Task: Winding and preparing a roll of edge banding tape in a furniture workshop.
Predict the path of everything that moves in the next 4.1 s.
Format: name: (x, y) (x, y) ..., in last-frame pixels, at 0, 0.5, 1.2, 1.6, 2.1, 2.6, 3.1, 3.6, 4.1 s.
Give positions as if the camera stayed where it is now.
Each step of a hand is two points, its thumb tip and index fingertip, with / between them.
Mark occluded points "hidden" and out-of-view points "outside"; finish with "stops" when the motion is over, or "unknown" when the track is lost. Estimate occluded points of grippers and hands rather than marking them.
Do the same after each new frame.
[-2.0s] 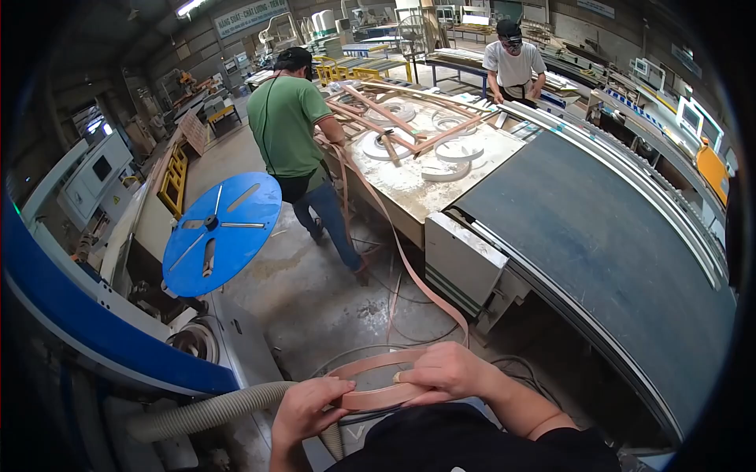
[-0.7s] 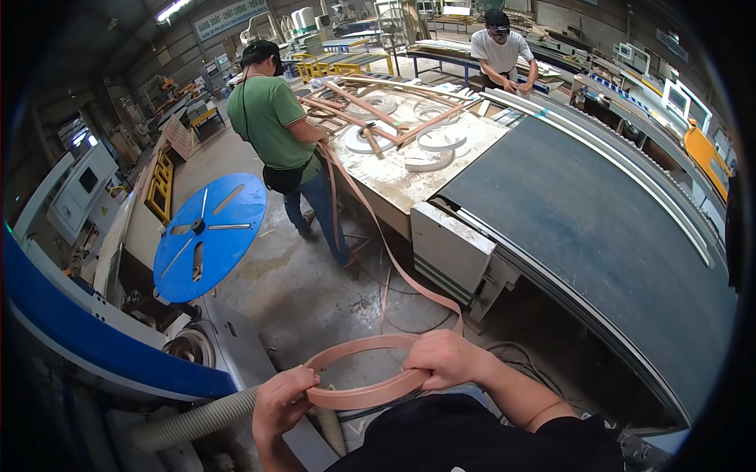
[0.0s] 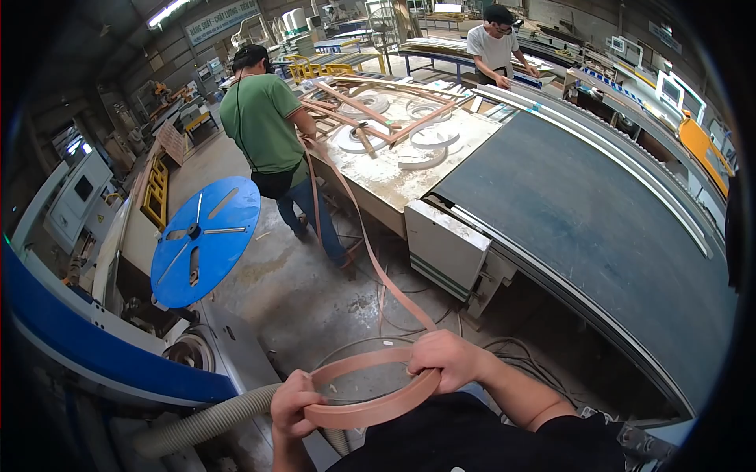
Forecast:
coil of pinkish-brown edge banding tape: (369, 389) (370, 362) (368, 352) (370, 362) (368, 378) (373, 373) (374, 374) (393, 371) (397, 367)
left hand: (332, 409)/(326, 400) (344, 389)/(342, 376) (351, 377)/(357, 366) (332, 400)/(330, 375) (356, 399)/(333, 395) (384, 406)/(355, 379) (393, 408)/(364, 391) (402, 414)/(377, 396) (378, 419)/(373, 399)
right hand: (414, 384)/(413, 373) (410, 380)/(403, 364) (397, 378)/(392, 357) (411, 368)/(421, 358) (405, 381)/(411, 365) (396, 382)/(396, 371) (412, 386)/(401, 365) (439, 375)/(427, 359) (441, 353)/(433, 343)

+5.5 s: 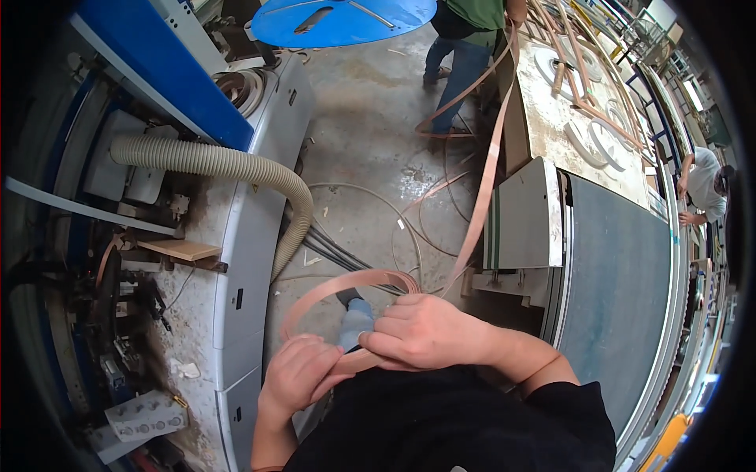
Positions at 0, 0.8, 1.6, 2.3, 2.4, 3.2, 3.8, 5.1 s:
coil of pinkish-brown edge banding tape: (350, 323) (310, 279) (374, 322) (391, 316) (389, 315) (380, 313) (383, 313) (379, 323)
left hand: (354, 377)/(338, 351) (291, 330)/(289, 308) (324, 360)/(325, 337) (366, 362)/(354, 333) (370, 364)/(359, 334) (345, 357)/(346, 337) (352, 353)/(355, 332) (345, 358)/(346, 340)
right hand: (379, 357)/(389, 343) (345, 311)/(337, 290) (408, 354)/(415, 331) (406, 345)/(405, 327) (405, 346)/(403, 327) (404, 341)/(414, 325) (404, 338)/(412, 323) (410, 347)/(424, 331)

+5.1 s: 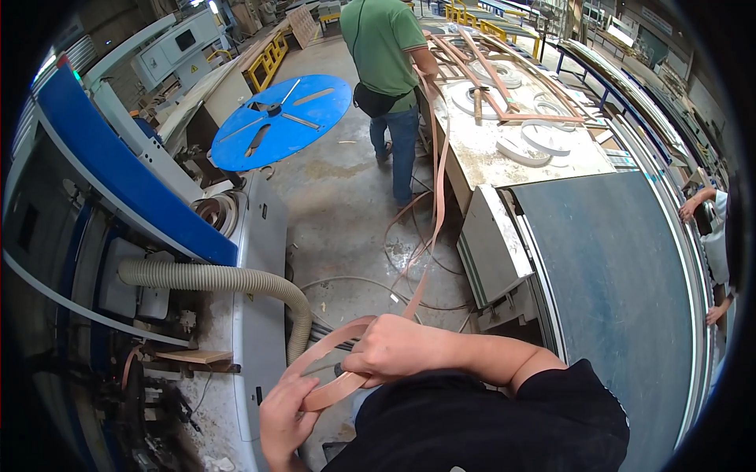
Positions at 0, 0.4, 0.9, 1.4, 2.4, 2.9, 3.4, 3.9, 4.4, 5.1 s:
coil of pinkish-brown edge banding tape: (333, 367) (332, 381) (334, 384) (333, 380) (339, 378) (335, 369) (335, 393) (330, 378) (326, 386) (335, 383)
left hand: (317, 402)/(310, 385) (309, 411)/(298, 397) (336, 417)/(316, 397) (332, 411)/(318, 388) (331, 408)/(319, 390) (326, 406)/(317, 393) (336, 413)/(320, 389) (332, 415)/(323, 398) (310, 422)/(295, 401) (332, 415)/(316, 398)
right hand: (365, 382)/(370, 366) (371, 375)/(378, 361) (367, 384)/(371, 368) (365, 385)/(370, 368) (369, 381)/(366, 365) (365, 379)/(363, 365) (369, 390)/(367, 372) (365, 382)/(354, 368) (371, 384)/(354, 370) (373, 379)/(373, 364)

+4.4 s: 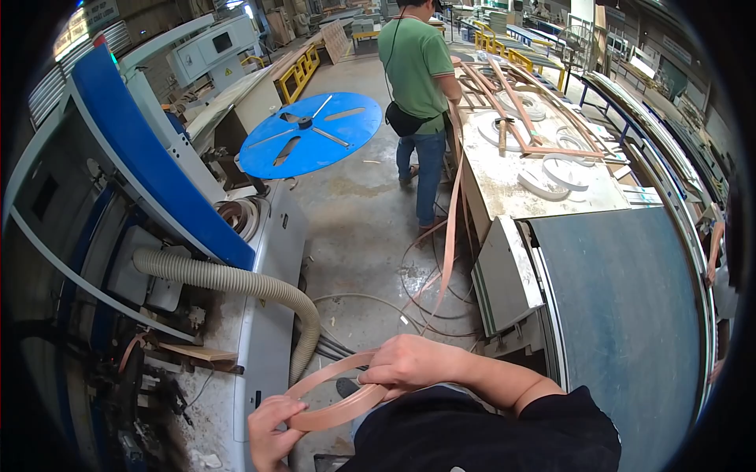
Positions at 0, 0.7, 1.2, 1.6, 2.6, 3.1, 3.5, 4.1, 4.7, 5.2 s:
coil of pinkish-brown edge banding tape: (337, 393) (346, 390) (354, 383) (350, 385) (346, 381) (346, 377) (345, 386) (353, 378) (346, 385) (345, 384)
left hand: (315, 426)/(303, 404) (338, 421)/(326, 403) (348, 420)/(339, 398) (327, 419)/(320, 399) (318, 409)/(313, 389) (305, 410)/(304, 395) (296, 413)/(293, 397) (331, 407)/(326, 388) (312, 414)/(306, 398) (302, 408)/(293, 394)
right hand: (380, 395)/(366, 380) (384, 390)/(386, 376) (379, 393)/(391, 378) (383, 393)/(386, 373) (383, 387)/(382, 374) (381, 393)/(387, 379) (385, 390)/(370, 378) (377, 388)/(364, 373) (377, 398)/(361, 379) (383, 395)/(375, 380)

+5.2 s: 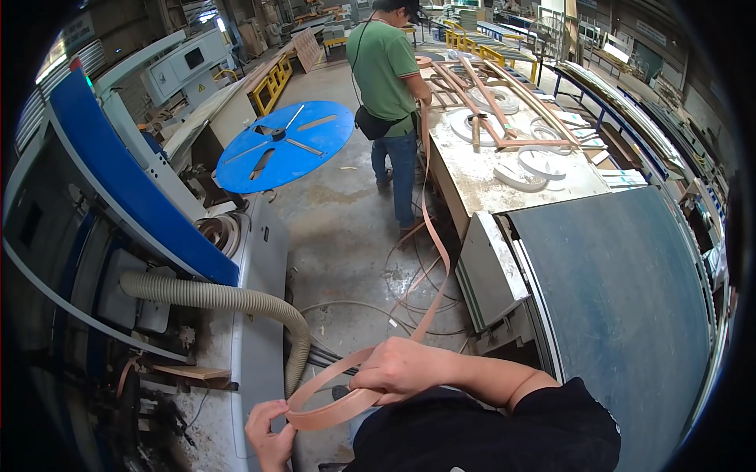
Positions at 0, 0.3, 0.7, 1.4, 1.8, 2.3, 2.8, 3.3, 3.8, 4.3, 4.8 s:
left hand: (295, 419)/(285, 405) (301, 423)/(292, 410) (300, 410)/(293, 398) (324, 426)/(293, 390) (341, 423)/(330, 414) (337, 407)/(315, 392) (337, 407)/(329, 411) (340, 413)/(330, 410) (328, 419)/(323, 400) (328, 418)/(318, 393) (302, 403)/(296, 386)
right hand: (372, 400)/(362, 386) (375, 398)/(365, 384) (374, 396)/(363, 384) (370, 392)/(380, 379) (375, 404)/(361, 392) (373, 389)/(366, 377) (365, 398)/(342, 384) (370, 401)/(375, 385) (372, 399)/(354, 385) (371, 404)/(358, 387) (382, 406)/(370, 389)

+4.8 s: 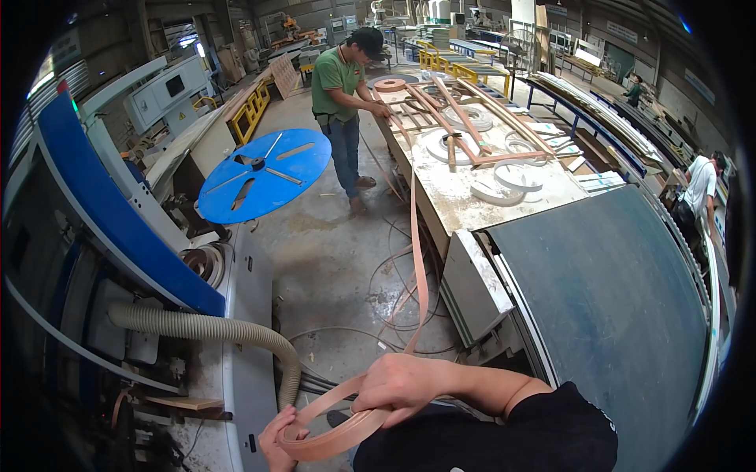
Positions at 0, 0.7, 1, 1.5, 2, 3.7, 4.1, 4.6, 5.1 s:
left hand: (298, 428)/(291, 412) (302, 425)/(298, 411) (309, 420)/(310, 406) (316, 420)/(316, 405) (317, 417)/(313, 400) (317, 426)/(305, 422) (348, 431)/(333, 422) (327, 434)/(315, 427) (321, 433)/(310, 428)
right hand: (376, 425)/(362, 410) (383, 423)/(362, 409) (382, 422)/(362, 408) (380, 417)/(360, 405) (373, 413)/(364, 398) (373, 410)/(369, 396) (371, 416)/(358, 399) (375, 426)/(344, 391) (372, 419)/(351, 392)

